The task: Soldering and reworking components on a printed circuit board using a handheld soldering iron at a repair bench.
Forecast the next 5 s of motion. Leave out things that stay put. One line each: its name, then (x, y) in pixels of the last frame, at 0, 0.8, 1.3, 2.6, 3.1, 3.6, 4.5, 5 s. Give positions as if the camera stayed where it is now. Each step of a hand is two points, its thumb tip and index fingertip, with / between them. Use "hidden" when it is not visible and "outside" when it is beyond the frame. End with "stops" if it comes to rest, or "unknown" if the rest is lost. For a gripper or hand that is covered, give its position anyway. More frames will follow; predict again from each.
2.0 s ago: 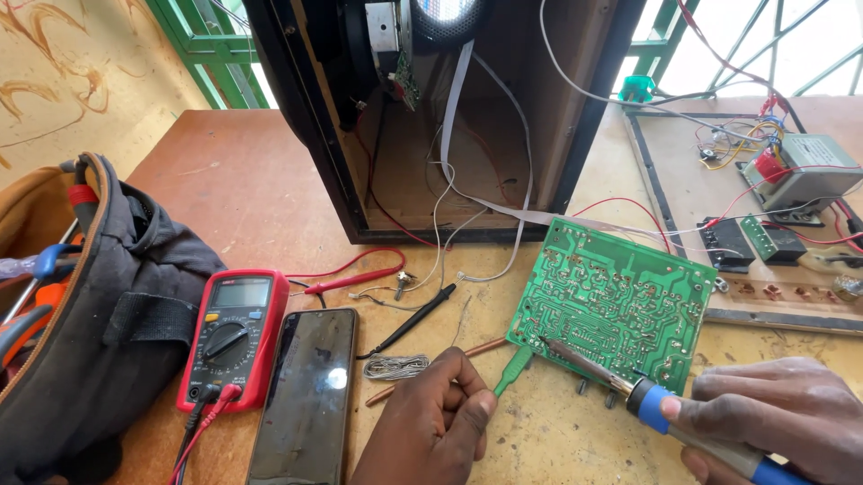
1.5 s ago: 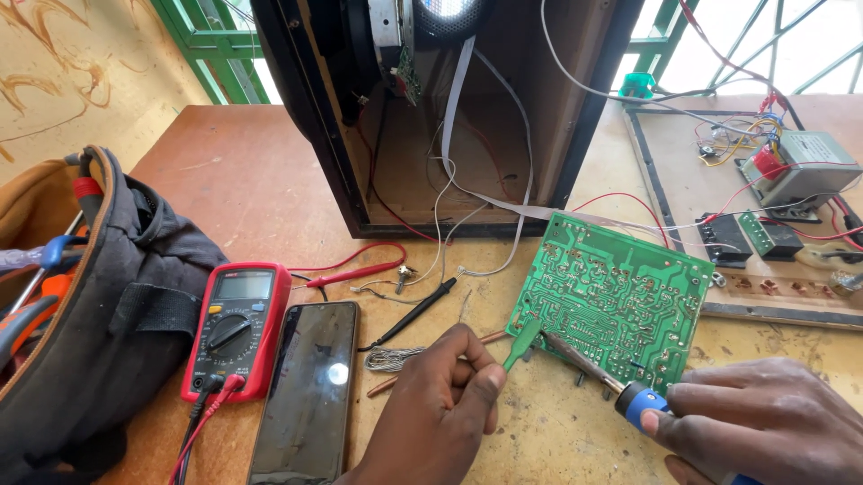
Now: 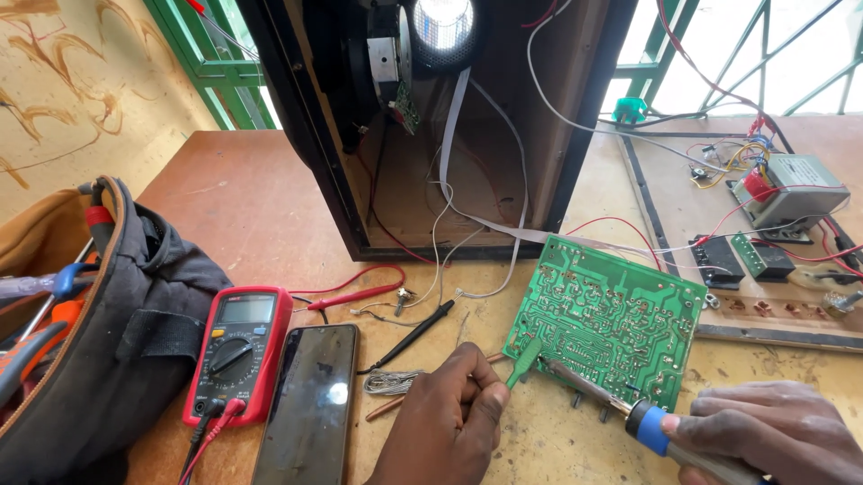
blue and grey soldering iron: (657, 430) (663, 438) (651, 437) (679, 342) (659, 351) (646, 370) (685, 393) (711, 427)
green toothbrush: (502, 395) (501, 391) (514, 396) (484, 461) stops
large green circuit board: (605, 323) (605, 323) (605, 323) (619, 313) (632, 318) (639, 335) (628, 334) (623, 329)
left hand: (498, 390)/(487, 404) (499, 386)/(487, 403) (508, 393)/(500, 405) (587, 396)/(540, 403) (587, 385)/(595, 372) (597, 422)/(601, 417) (562, 400)/(572, 399) (550, 401)/(538, 405)
right hand: (670, 455)/(668, 434) (705, 472)/(676, 431) (670, 476)/(662, 432) (645, 404)/(664, 375) (626, 411)/(643, 385) (623, 427)/(639, 404) (717, 468)/(685, 429) (762, 462)/(709, 396)

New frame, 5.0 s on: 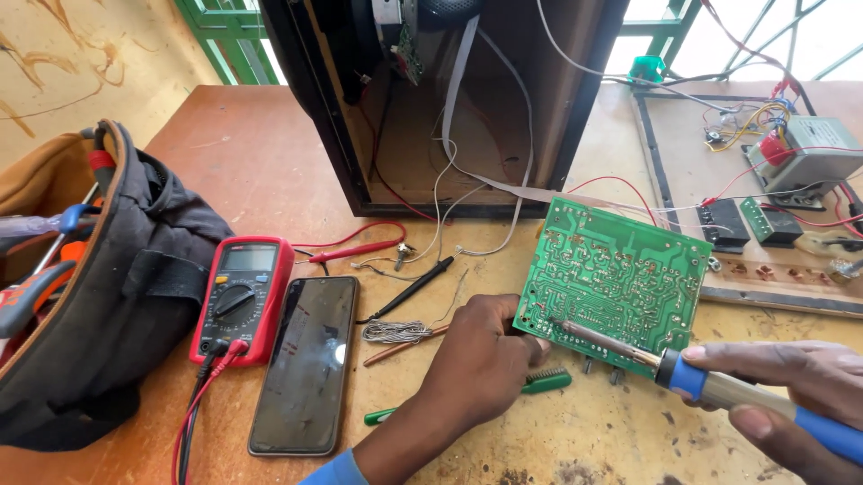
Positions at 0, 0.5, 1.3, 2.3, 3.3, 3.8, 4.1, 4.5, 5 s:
blue and grey soldering iron: (693, 379) (686, 369) (677, 357) (686, 365) (684, 370) (688, 360) (688, 361) (680, 357) (683, 350)
left hand: (538, 352)/(526, 354) (536, 353)/(535, 353) (534, 345)/(534, 347) (524, 347)/(555, 346) (524, 344)/(531, 351) (531, 343)/(540, 348) (532, 340)/(535, 349) (540, 344)/(541, 343) (538, 337)/(552, 327)
right hand: (739, 410)/(694, 350) (725, 389)/(679, 348) (719, 374)/(669, 333) (733, 387)/(686, 340) (730, 394)/(680, 345) (725, 368)/(679, 338) (724, 369)/(680, 338) (718, 373)/(672, 338) (728, 356)/(673, 328)

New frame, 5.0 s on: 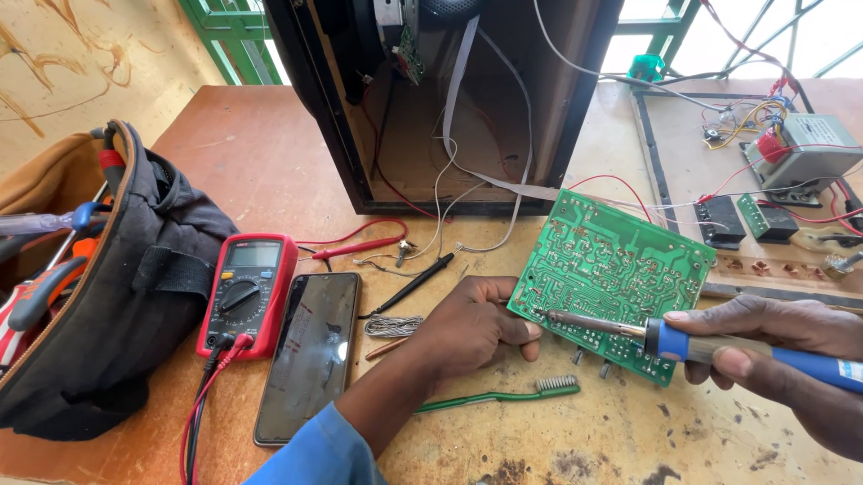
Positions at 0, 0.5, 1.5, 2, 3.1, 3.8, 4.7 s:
left hand: (538, 331)/(551, 321) (523, 322)/(546, 311) (520, 323)/(535, 324) (524, 320)/(537, 322) (507, 329)/(502, 333) (510, 326)/(520, 334) (506, 327)/(521, 336)
right hand: (723, 348)/(670, 322) (724, 339)/(682, 306) (708, 340)/(684, 322) (727, 337)/(694, 314) (720, 339)/(686, 325) (710, 350)/(683, 330) (697, 375)/(675, 350)

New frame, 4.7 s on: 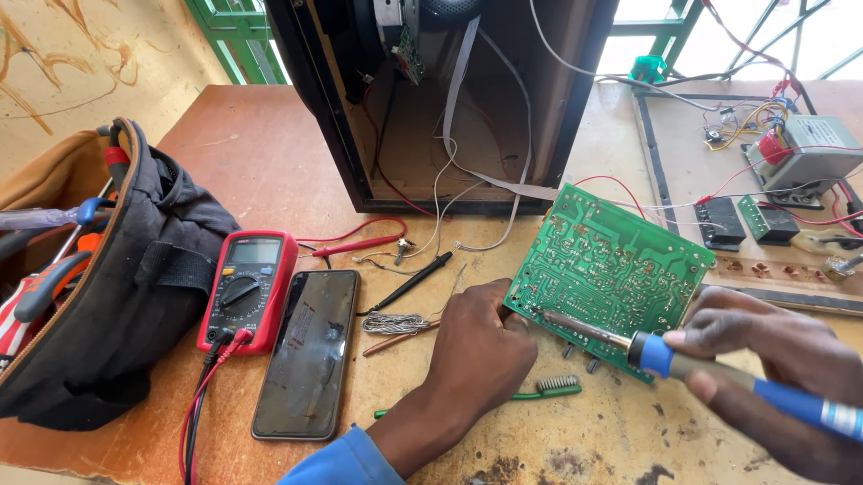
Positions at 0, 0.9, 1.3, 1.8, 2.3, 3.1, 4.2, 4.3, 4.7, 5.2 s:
blue and grey soldering iron: (663, 360) (653, 349) (653, 347) (652, 339) (644, 352) (591, 312) (654, 272) (651, 271) (644, 289) (639, 279)
large green circuit board: (610, 279) (605, 277) (606, 278) (601, 279) (601, 280) (598, 278) (606, 229) (602, 229) (593, 253) (598, 251)
small metal potentiometer: hidden hidden hidden hidden hidden hidden (530, 318) (528, 316) (513, 303) (543, 350)
left hand: (500, 328)/(515, 337) (508, 327)/(516, 329) (502, 324)/(524, 316) (497, 327)/(515, 316) (489, 330)/(523, 318) (519, 342)/(530, 331) (527, 328)/(525, 321) (527, 323)/(519, 318) (510, 306)/(499, 302) (525, 333)/(510, 325)
right hand: (686, 378)/(666, 353) (683, 369)/(655, 336) (682, 367)/(655, 333) (681, 364)/(657, 328) (662, 378)/(645, 351) (571, 347)/(579, 346) (606, 301)/(629, 299) (601, 306)/(628, 302) (601, 319)/(624, 318) (605, 316)/(618, 304)

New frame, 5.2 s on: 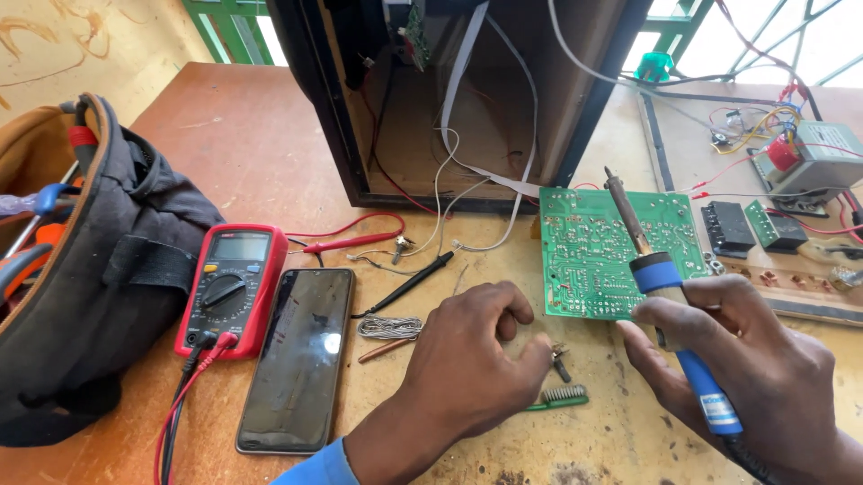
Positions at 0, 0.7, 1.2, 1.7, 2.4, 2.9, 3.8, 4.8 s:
blue and grey soldering iron: (662, 287) (670, 281) (672, 295) (664, 306) (654, 298) (654, 303) (734, 324) (669, 306)
small metal potentiometer: (558, 360) (580, 353) (611, 359) (613, 373) (606, 375) (608, 374) (562, 294) (599, 329)
left hand: (540, 341)/(523, 332) (577, 350)/(586, 346) (600, 358)/(597, 358) (611, 372)/(606, 367) (606, 379)/(601, 364) (606, 377)/(601, 366) (555, 298)/(545, 294) (604, 346)/(591, 317)
right hand: (624, 324)/(639, 312) (618, 343)/(653, 303) (642, 359)/(679, 318) (633, 368)/(672, 336) (629, 375)/(659, 324) (621, 366)/(660, 331) (788, 379)/(750, 342) (629, 354)/(673, 316)

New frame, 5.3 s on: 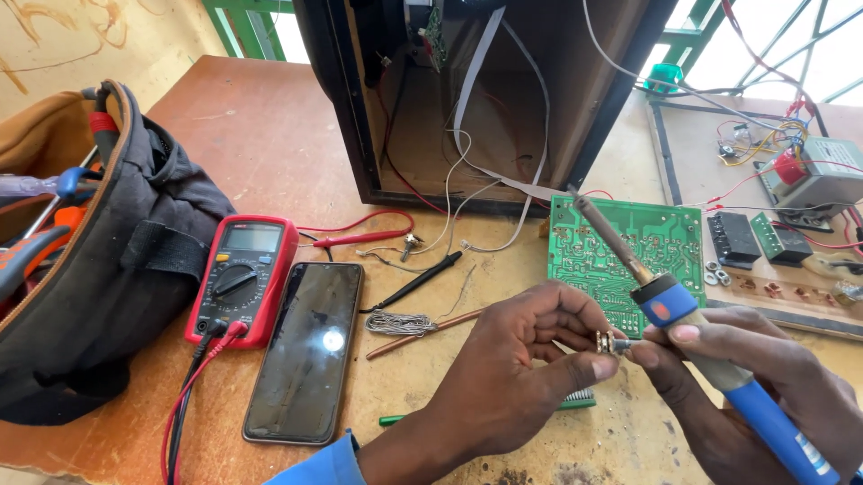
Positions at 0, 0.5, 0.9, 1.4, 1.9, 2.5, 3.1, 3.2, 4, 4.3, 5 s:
blue and grey soldering iron: (674, 313) (700, 300) (684, 330) (716, 332) (742, 320) (713, 326) (712, 331) (708, 324) (730, 308) (862, 237) (742, 275)
small metal potentiometer: (610, 345) (472, 238) (422, 245) (439, 255) stops
small metal potentiometer: (410, 245) (412, 244) (413, 243) (415, 242) (595, 312) (633, 337) (628, 340) (629, 341) (657, 335) (781, 268) (842, 289)
left hand: (616, 363)/(602, 338) (476, 251)/(470, 241) (413, 257)/(423, 245) (396, 249)/(416, 227) (601, 329)/(610, 285) (640, 360)/(626, 324) (632, 359)/(623, 326) (637, 359)/(627, 321) (655, 352)/(646, 336) (589, 347)/(591, 288) (568, 327)/(569, 279)
right hand: (636, 349)/(683, 320) (650, 346)/(713, 317) (638, 384)/(682, 357) (709, 392)/(699, 349) (643, 374)/(721, 340) (651, 371)/(697, 345) (642, 374)/(697, 359) (653, 366)/(691, 352) (667, 341)/(724, 334) (786, 269)/(820, 254) (674, 366)/(723, 312)

